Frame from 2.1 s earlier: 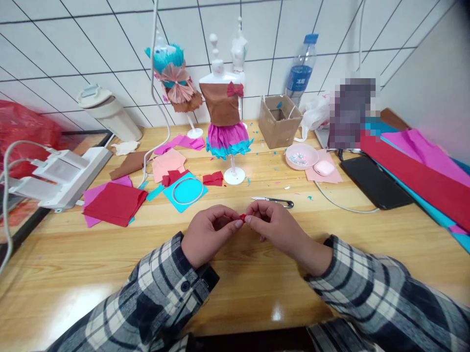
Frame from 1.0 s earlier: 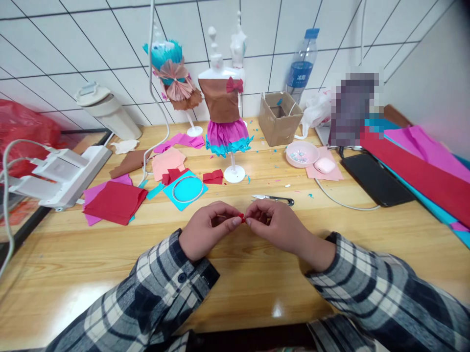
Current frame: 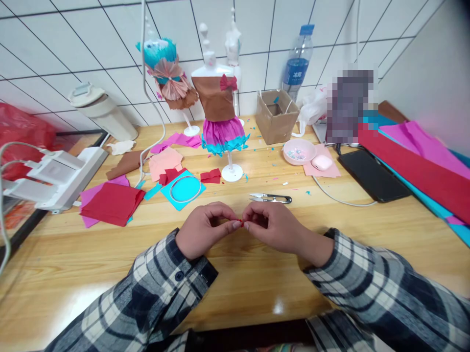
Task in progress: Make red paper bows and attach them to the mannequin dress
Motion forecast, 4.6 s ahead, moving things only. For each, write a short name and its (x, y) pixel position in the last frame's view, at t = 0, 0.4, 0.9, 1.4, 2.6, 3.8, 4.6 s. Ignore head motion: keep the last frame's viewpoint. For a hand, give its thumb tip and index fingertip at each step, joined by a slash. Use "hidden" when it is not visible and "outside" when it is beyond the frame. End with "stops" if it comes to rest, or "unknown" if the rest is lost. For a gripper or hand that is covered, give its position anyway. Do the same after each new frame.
right hand: (247, 226)/(246, 228) (246, 226)/(246, 227) (247, 223)/(245, 225) (244, 217)/(246, 220) (243, 215)/(242, 217) (239, 226)/(237, 224) (240, 226)/(239, 224)

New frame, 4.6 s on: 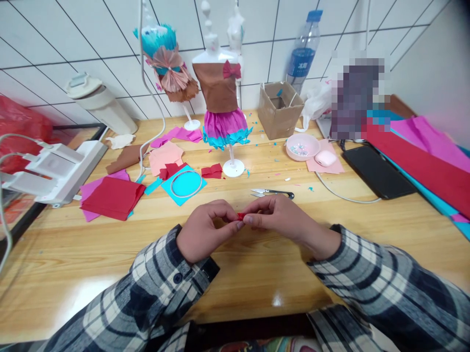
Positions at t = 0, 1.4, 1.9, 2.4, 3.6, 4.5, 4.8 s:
left hand: (243, 223)/(238, 229) (241, 218)/(237, 219) (243, 214)/(240, 211) (242, 217)/(240, 219) (239, 213)/(237, 218) (244, 216)/(239, 219) (242, 216)/(239, 218)
right hand: (242, 221)/(241, 219) (244, 216)/(244, 219) (245, 210)/(244, 212) (242, 217)/(242, 215) stops

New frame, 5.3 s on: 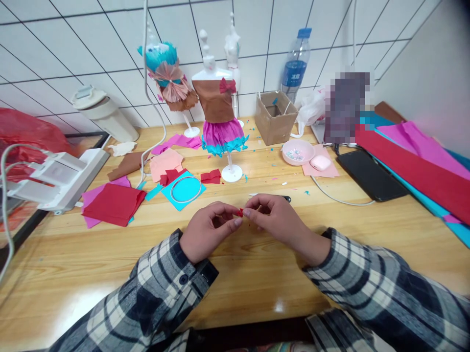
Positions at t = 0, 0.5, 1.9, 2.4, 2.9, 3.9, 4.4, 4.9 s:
thin white tape roll: (186, 190) (186, 190) (181, 175) (181, 174) (197, 183) (231, 204) (229, 204) (227, 207)
black-handled thread snips: (283, 198) (283, 198) (262, 196) (268, 188) (269, 187) (279, 187) stops
left hand: (242, 220)/(240, 217) (239, 214)/(238, 217) (179, 188)/(177, 190) (184, 190)/(185, 193) (200, 204)/(202, 207) (238, 229)/(247, 227) (240, 227)/(246, 224) (240, 227)/(250, 225)
right hand: (244, 212)/(244, 214) (243, 212)/(244, 215) (263, 198)/(259, 195) (270, 191)/(269, 193) (265, 190)/(261, 183) (242, 227)/(242, 204) (243, 227)/(250, 224) (248, 225)/(245, 207)

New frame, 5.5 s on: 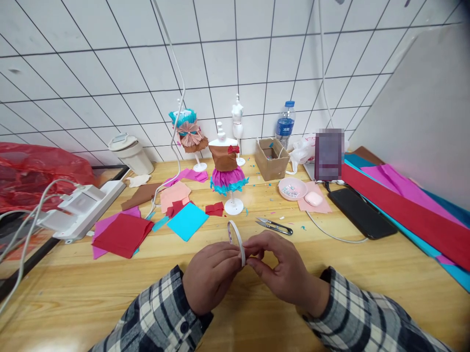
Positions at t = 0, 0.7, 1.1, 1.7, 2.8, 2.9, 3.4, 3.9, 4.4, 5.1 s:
thin white tape roll: (236, 243) (242, 244) (243, 248) (237, 245) (245, 243) (244, 244) (247, 250) (248, 245) (249, 251) (235, 241)
left hand: (238, 265)/(253, 259) (244, 270)/(253, 260) (240, 275)/(252, 269) (244, 275)/(253, 265) (234, 265)/(252, 263) (233, 266)/(252, 269) (234, 272)/(252, 264) (239, 267)/(259, 265) (240, 269)/(256, 276) (238, 264)/(247, 257)
right hand: (251, 261)/(245, 250) (251, 266)/(250, 249) (251, 261)/(252, 240) (247, 267)/(247, 252) (255, 256)/(253, 238) (255, 253)/(257, 231) (256, 252)/(260, 230) (258, 254)/(251, 236) (259, 251)/(257, 227) (249, 249)/(250, 238)

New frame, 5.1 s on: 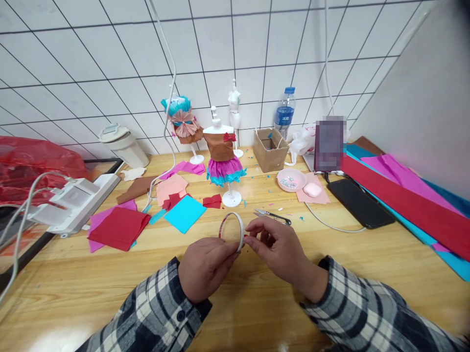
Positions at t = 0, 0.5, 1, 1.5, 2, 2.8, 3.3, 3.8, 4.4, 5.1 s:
thin white tape roll: (231, 233) (227, 233) (227, 234) (225, 237) (220, 238) (193, 219) stops
small white tape piece: hidden hidden hidden hidden (242, 280) (239, 247) (239, 242) (242, 233) (244, 242) (239, 246)
left hand: (235, 254)/(244, 248) (233, 256)/(242, 251) (234, 252)/(241, 243) (230, 247)/(236, 244) (215, 236)/(214, 250) (227, 243)/(228, 250) (237, 243)/(238, 252) (240, 240)/(248, 240) (239, 249)/(246, 248) (236, 246)/(238, 252)
right hand: (246, 240)/(247, 230) (243, 247)/(245, 244) (240, 243)/(245, 242) (246, 241)/(242, 241) (249, 275)/(242, 275) (241, 247)/(242, 248) (244, 242)/(242, 237) (247, 238)/(243, 235) (248, 243)/(247, 247) (243, 246)/(239, 248)

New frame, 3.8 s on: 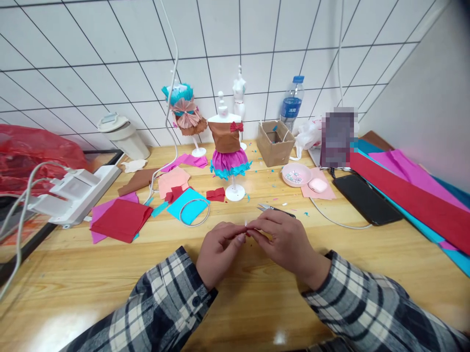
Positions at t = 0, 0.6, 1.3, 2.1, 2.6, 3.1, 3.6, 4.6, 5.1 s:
small white tape piece: (245, 227) (247, 237) (242, 240) (242, 238) (242, 238) (246, 241) (242, 237) (249, 237) (282, 178)
left hand: (244, 234)/(251, 234) (243, 243)/(249, 243) (240, 240)/(242, 246) (241, 241)/(243, 246) (238, 241)/(241, 246) (243, 243)/(245, 249) (239, 240)/(242, 246) (247, 257)/(259, 258) (245, 265)/(261, 268)
right hand: (251, 232)/(247, 229) (252, 238)/(251, 241) (246, 241)/(243, 242) (248, 242)/(241, 239) (248, 242)/(243, 241) (251, 243)/(250, 246) (248, 242)/(244, 242) (250, 235)/(252, 237) (282, 175)/(289, 179)

